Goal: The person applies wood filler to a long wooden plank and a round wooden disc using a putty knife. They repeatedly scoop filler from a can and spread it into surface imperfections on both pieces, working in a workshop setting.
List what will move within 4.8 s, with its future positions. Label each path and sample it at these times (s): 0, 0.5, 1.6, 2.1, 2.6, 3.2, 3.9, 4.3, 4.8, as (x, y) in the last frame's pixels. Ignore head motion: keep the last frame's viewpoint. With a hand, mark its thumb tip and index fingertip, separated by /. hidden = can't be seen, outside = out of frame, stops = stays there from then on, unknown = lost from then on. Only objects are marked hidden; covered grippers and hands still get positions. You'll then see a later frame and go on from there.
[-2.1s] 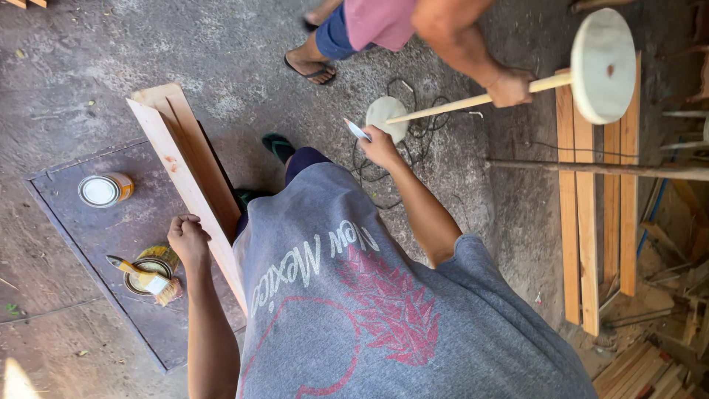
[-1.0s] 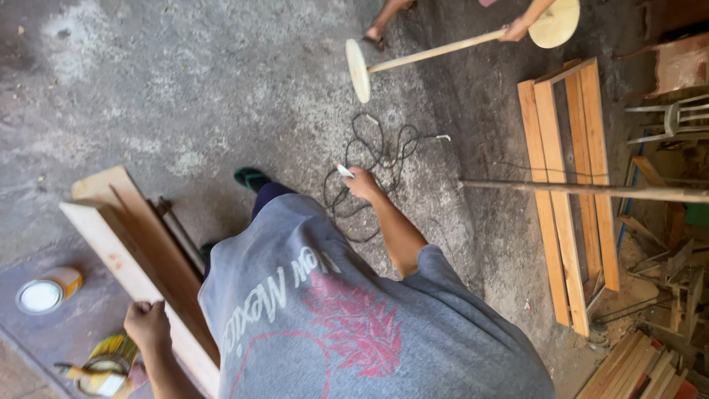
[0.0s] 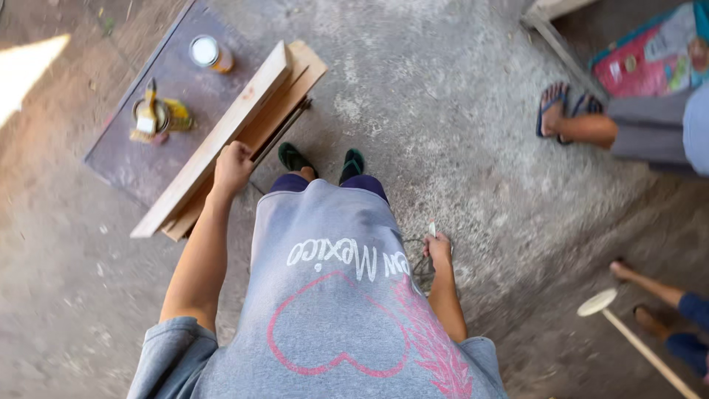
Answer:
narrow metal putty knife: (432, 232) (390, 184) (219, 100) (231, 104) (212, 89) (189, 92) (184, 93) (183, 92) (175, 85)
long mitered wooden plank with filler spots: (213, 142) (213, 142) (114, 137) (126, 118) (126, 129) (133, 135) (137, 137) (138, 137) (142, 142)
left hand: (247, 161)/(246, 155) (168, 256)/(149, 245) (185, 141)/(169, 125) (177, 129)/(160, 112) stops
right hand: (427, 231)/(426, 235) (383, 186)/(385, 183) (224, 105)/(214, 94) (234, 106)/(226, 95) (217, 93)/(212, 85) (196, 97)/(186, 89) (196, 101)/(181, 92) (194, 100)/(181, 93) (182, 87)/(170, 85)

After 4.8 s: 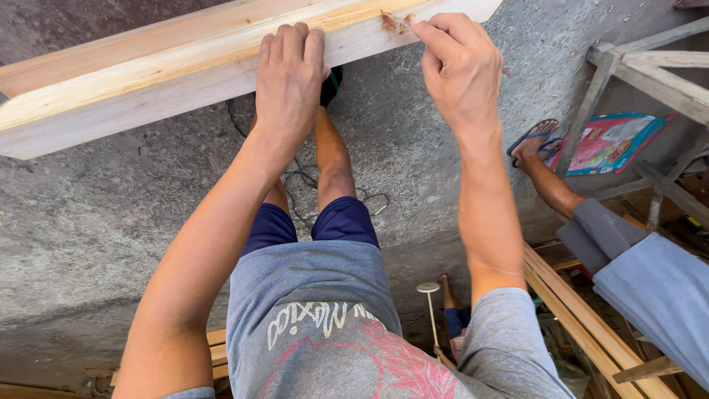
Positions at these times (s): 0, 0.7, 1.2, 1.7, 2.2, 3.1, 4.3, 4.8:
narrow metal putty knife: (427, 37) (417, 37) (420, 33) (316, 66) (315, 71) (314, 65) (327, 96) (325, 85)
long mitered wooden plank with filler spots: (246, 61) (244, 63) (237, 59) (243, 60) (232, 56) (231, 59) (226, 55) (209, 55)
left hand: (320, 70)/(315, 31) (314, 64)/(309, 33) (299, 92)/(275, 36) (201, 108)/(174, 65) (207, 101)/(181, 58) (207, 100)/(179, 55) (206, 96)/(181, 49) (206, 94)/(179, 46)
right hand: (432, 50)/(418, 29) (426, 53)/(411, 31) (423, 46)/(412, 23) (332, 87)/(319, 66) (323, 95)/(311, 68) (316, 86)/(309, 63) (330, 113)/(335, 94) (326, 105)/(330, 85)

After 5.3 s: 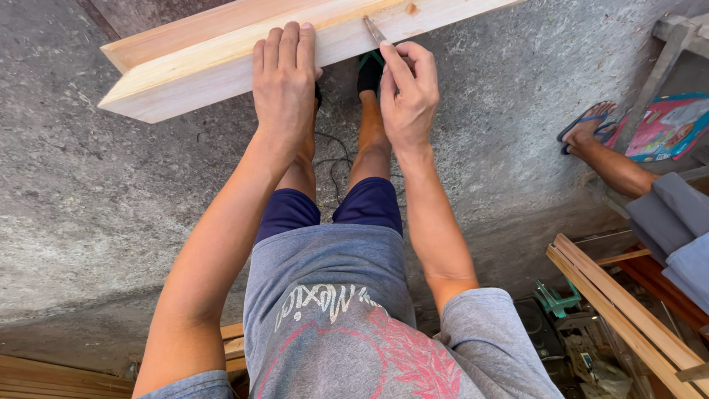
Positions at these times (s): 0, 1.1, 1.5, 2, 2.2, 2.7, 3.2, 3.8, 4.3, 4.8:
narrow metal putty knife: (382, 43) (374, 40) (393, 52) (393, 63) (393, 61) (392, 57) (396, 58) (403, 48) stops
long mitered wooden plank with filler spots: (321, 31) (314, 37) (316, 41) (326, 42) (325, 41) (325, 41) (329, 41) (332, 37) stops
right hand: (391, 67)/(389, 45) (392, 59)/(383, 36) (405, 77)/(396, 53) (404, 83)/(396, 61) (404, 85)/(396, 60) (404, 80)/(395, 55) (412, 79)/(405, 53) (410, 76)/(411, 47) (408, 75)/(404, 48) (411, 71)/(410, 41)

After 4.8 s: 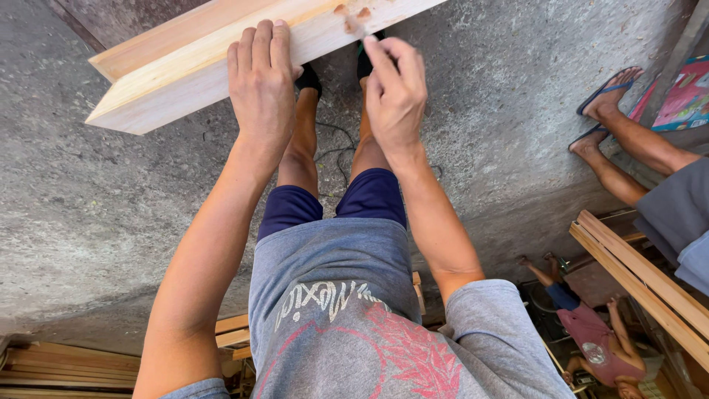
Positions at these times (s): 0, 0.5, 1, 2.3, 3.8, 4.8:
narrow metal putty knife: (364, 37) (355, 43) (413, 36) (430, 57) (367, 53) (364, 86)
long mitered wooden plank with filler spots: (299, 31) (304, 26) (308, 20) (304, 14) (195, 5) (195, 5)
left hand: (292, 71)/(275, 23) (293, 69)/(278, 20) (293, 68)/(276, 17) (265, 74)/(248, 38) (187, 193)/(181, 170) (192, 112)/(178, 85)
right hand: (382, 61)/(376, 30) (384, 66)/(375, 36) (408, 58)/(409, 32) (427, 75)/(432, 54) (365, 55)/(362, 51) (370, 96)/(369, 79)

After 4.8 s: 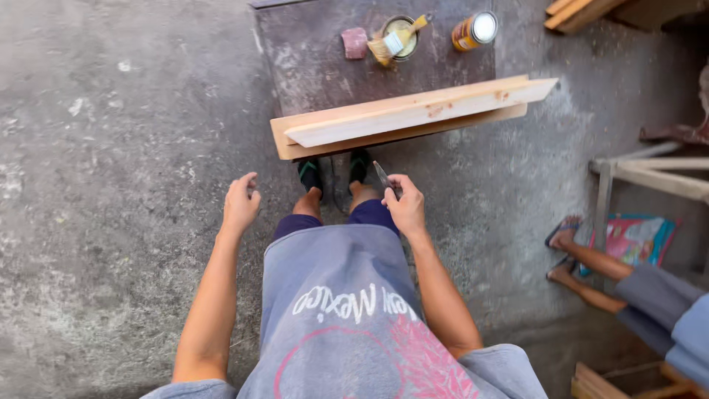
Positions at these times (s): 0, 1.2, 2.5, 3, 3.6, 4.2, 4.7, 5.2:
narrow metal putty knife: (385, 181) (420, 125) (425, 202) (421, 266) (455, 251) (435, 232) (489, 162) (400, 7)
long mitered wooden plank with filler spots: (421, 113) (449, 100) (309, 120) stops
left hand: (255, 190)/(253, 171) (355, 142)/(363, 112) (299, 157)/(296, 147) (254, 203)/(251, 193) (258, 198)/(254, 179) (262, 161)/(260, 155) (235, 156)/(233, 161) (254, 165)/(254, 166)
right hand: (389, 186)/(389, 177) (419, 140)/(424, 123) (426, 209)/(428, 199) (417, 266)/(418, 258) (448, 250)/(449, 244) (425, 228)/(422, 239) (471, 162)/(472, 169) (379, 30)/(383, 35)

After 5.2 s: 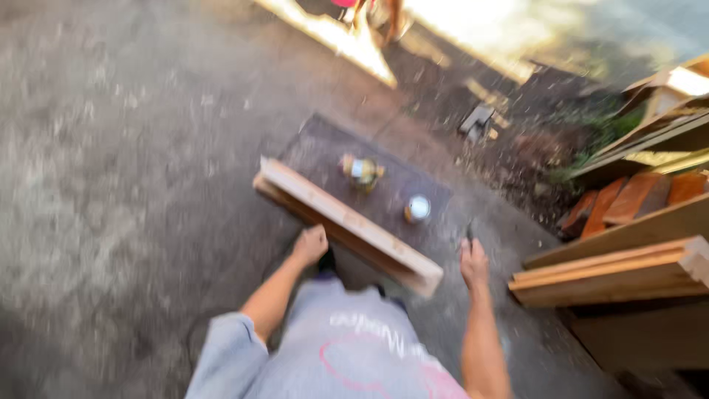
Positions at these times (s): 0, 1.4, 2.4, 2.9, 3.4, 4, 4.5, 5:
narrow metal putty knife: (470, 236) (459, 341) (482, 331) (483, 313) (484, 305) (480, 299) (478, 305) (485, 322)
long mitered wooden plank with filler spots: (349, 219) (349, 219) (411, 198) (402, 208) (401, 210) (396, 209) (417, 210) (403, 247)
left hand: (317, 237)/(315, 238) (245, 234)/(242, 228) (279, 207)/(284, 207) (274, 216)/(274, 223) (270, 217)/(273, 221) (274, 212)/(270, 217) (325, 244)/(325, 226) (331, 248)/(333, 233)
right hand: (452, 237)/(451, 240) (448, 334)/(451, 333) (478, 326)/(481, 321) (476, 300)/(471, 308) (478, 294)/(475, 303) (475, 289)/(472, 300) (474, 295)/(471, 302) (484, 313)/(483, 317)

